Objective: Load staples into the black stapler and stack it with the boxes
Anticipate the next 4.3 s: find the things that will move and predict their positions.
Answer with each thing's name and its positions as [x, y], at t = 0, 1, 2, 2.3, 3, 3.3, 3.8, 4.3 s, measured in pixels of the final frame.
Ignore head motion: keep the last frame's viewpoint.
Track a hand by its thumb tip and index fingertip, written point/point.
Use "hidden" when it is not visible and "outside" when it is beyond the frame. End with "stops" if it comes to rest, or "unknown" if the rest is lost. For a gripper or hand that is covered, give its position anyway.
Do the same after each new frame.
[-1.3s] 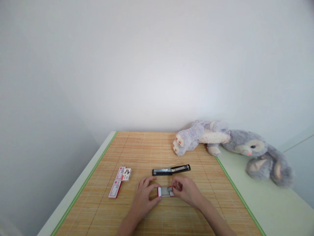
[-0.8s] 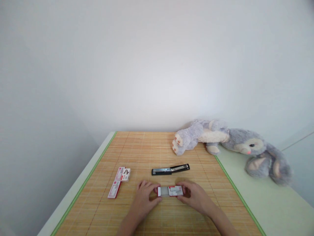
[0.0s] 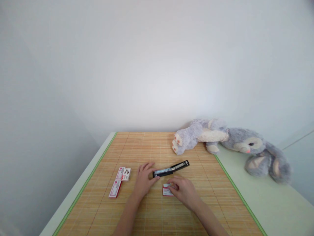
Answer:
black stapler: [171, 169] [175, 179] [164, 180] [164, 180] [175, 176] [174, 184] [175, 185] [184, 184]
red and grey staple box: [168, 190] [168, 190] [168, 190] [168, 190] [163, 189] [165, 190] [168, 191] [178, 190]
left hand: [158, 177]/[158, 171] [163, 187]/[163, 180] [163, 187]/[163, 179] [163, 187]/[162, 178] [161, 201]/[168, 181] [168, 204]/[168, 183] [173, 207]/[173, 184] [184, 205]/[181, 183]
right hand: [171, 187]/[168, 185] [169, 186]/[167, 184] [170, 182]/[168, 180] [168, 185]/[165, 181] [174, 177]/[178, 178] [173, 184]/[175, 187] [176, 184]/[174, 186] [186, 184]/[184, 186]

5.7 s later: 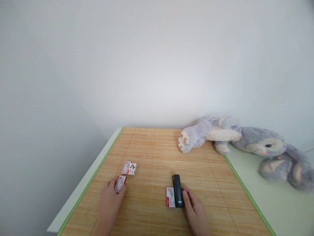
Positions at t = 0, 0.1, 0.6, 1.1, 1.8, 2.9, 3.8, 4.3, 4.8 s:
black stapler: [178, 190] [178, 190] [178, 190] [178, 190] [178, 190] [178, 192] [176, 193] [176, 193] [187, 193]
pink and white staple box: [120, 184] [128, 186] [171, 197] [172, 197] [172, 197] hidden hidden hidden hidden
pink and white staple box: [126, 168] [126, 168] [126, 168] [140, 177] [164, 194] [170, 197] [170, 197] [170, 199] [181, 198]
small white box with black picture: [132, 168] [132, 168] [132, 168] [132, 168] [132, 168] [141, 171] [168, 180] [168, 180] [178, 181]
left hand: [124, 183]/[120, 177] [132, 185]/[127, 179] [173, 216]/[172, 187] [137, 173]/[138, 162] [160, 202]/[164, 183] [143, 167]/[141, 167] [168, 175]/[168, 175] [168, 186]/[164, 177] [179, 189]/[175, 177]
right hand: [184, 194]/[180, 188] [184, 193]/[180, 187] [184, 193]/[179, 188] [184, 194]/[180, 187] [185, 193]/[180, 187] [178, 214]/[181, 184] [175, 210]/[177, 184] [177, 210]/[176, 185] [187, 210]/[183, 192]

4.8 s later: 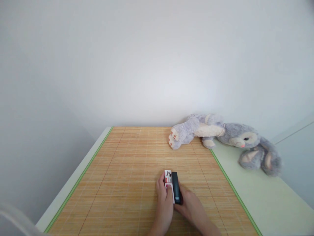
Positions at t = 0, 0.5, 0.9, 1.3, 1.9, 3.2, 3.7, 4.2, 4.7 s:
black stapler: [176, 187] [180, 186] [201, 172] stops
pink and white staple box: [170, 193] [175, 191] [197, 176] stops
small white box with black picture: [168, 176] [172, 174] [192, 164] stops
left hand: [168, 184]/[165, 173] [173, 182]/[169, 172] [195, 171]/[189, 160] [190, 177]/[189, 161] [175, 183]/[177, 171] [158, 176]/[154, 162] stops
right hand: [176, 204]/[173, 187] [180, 201]/[178, 183] [202, 185]/[200, 177] [204, 185]/[201, 174] [210, 188]/[212, 176] unknown

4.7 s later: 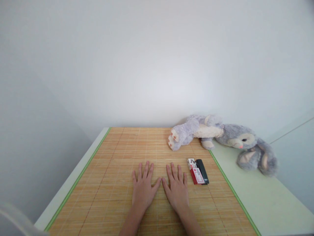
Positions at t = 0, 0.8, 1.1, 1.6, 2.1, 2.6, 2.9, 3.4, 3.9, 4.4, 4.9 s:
black stapler: [202, 171] [202, 171] [202, 171] [202, 171] [202, 171] [202, 171] [202, 171] [202, 171] [202, 171] [202, 171] [190, 173]
pink and white staple box: [198, 176] [198, 176] [198, 176] [198, 176] [198, 176] [198, 176] [198, 176] [198, 176] [198, 176] [198, 176] [177, 177]
small white box with black picture: [192, 163] [192, 163] [192, 163] [192, 163] [192, 163] [192, 163] [192, 163] [192, 163] [192, 163] [192, 163] [182, 165]

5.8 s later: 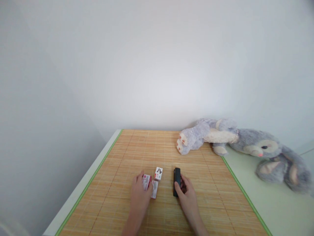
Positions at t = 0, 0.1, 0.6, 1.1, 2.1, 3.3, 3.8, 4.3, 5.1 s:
black stapler: [177, 182] [177, 182] [176, 182] [177, 182] [161, 184] [172, 184] stops
red and grey staple box: [154, 189] [154, 189] [154, 189] [154, 189] [163, 203] [167, 200] [167, 198] [160, 199] [160, 200]
pink and white staple box: [146, 186] [142, 178] [137, 167] stops
pink and white staple box: [146, 182] [141, 175] [135, 193] [134, 179] [133, 182] stops
left hand: [149, 181]/[145, 171] [145, 175]/[141, 167] [137, 190]/[136, 182] [146, 181]/[146, 175] [160, 207]/[160, 189] [162, 209]/[164, 195] [155, 208]/[157, 195] [159, 210]/[157, 194] [154, 207]/[157, 198]
right hand: [177, 183]/[179, 175] [177, 183]/[178, 175] [177, 183]/[179, 175] [175, 183]/[179, 174] [162, 190]/[157, 183] [175, 199]/[176, 201] [175, 203]/[170, 192] [159, 188]/[159, 186] [165, 201]/[162, 202]

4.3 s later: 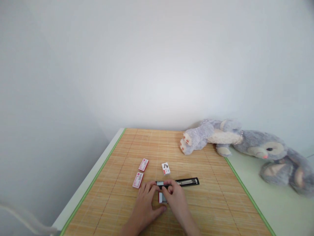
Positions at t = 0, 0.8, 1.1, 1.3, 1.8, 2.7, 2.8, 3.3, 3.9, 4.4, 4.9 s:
black stapler: [177, 183] [177, 183] [177, 183] [177, 183] [177, 183] [174, 181] [169, 182] [163, 182] [180, 181] [181, 173] [159, 173]
red and grey staple box: [164, 197] [164, 199] [163, 199] [163, 199] [171, 199] [168, 198] [168, 198] [169, 200] [145, 182] [146, 182] [147, 184]
small white box with black picture: [166, 168] [166, 168] [166, 168] [166, 168] [166, 168] [166, 168] [166, 168] [166, 168] [166, 168] [166, 168] [148, 170]
left hand: [163, 208]/[162, 193] [159, 205]/[161, 196] [159, 205]/[161, 196] [159, 205]/[161, 197] [162, 206]/[164, 196] [170, 206]/[168, 187] [170, 206]/[168, 187] [169, 207]/[170, 195] [147, 182]/[143, 177] [147, 180]/[147, 167] [149, 182]/[147, 169]
right hand: [163, 186]/[163, 185] [170, 200]/[167, 201] [169, 197]/[167, 200] [168, 197]/[166, 200] [181, 206]/[177, 197] [186, 184]/[186, 180] [178, 183]/[180, 180] [163, 186]/[164, 182] [179, 184]/[179, 179] [177, 173]/[176, 161] [155, 178]/[153, 166]

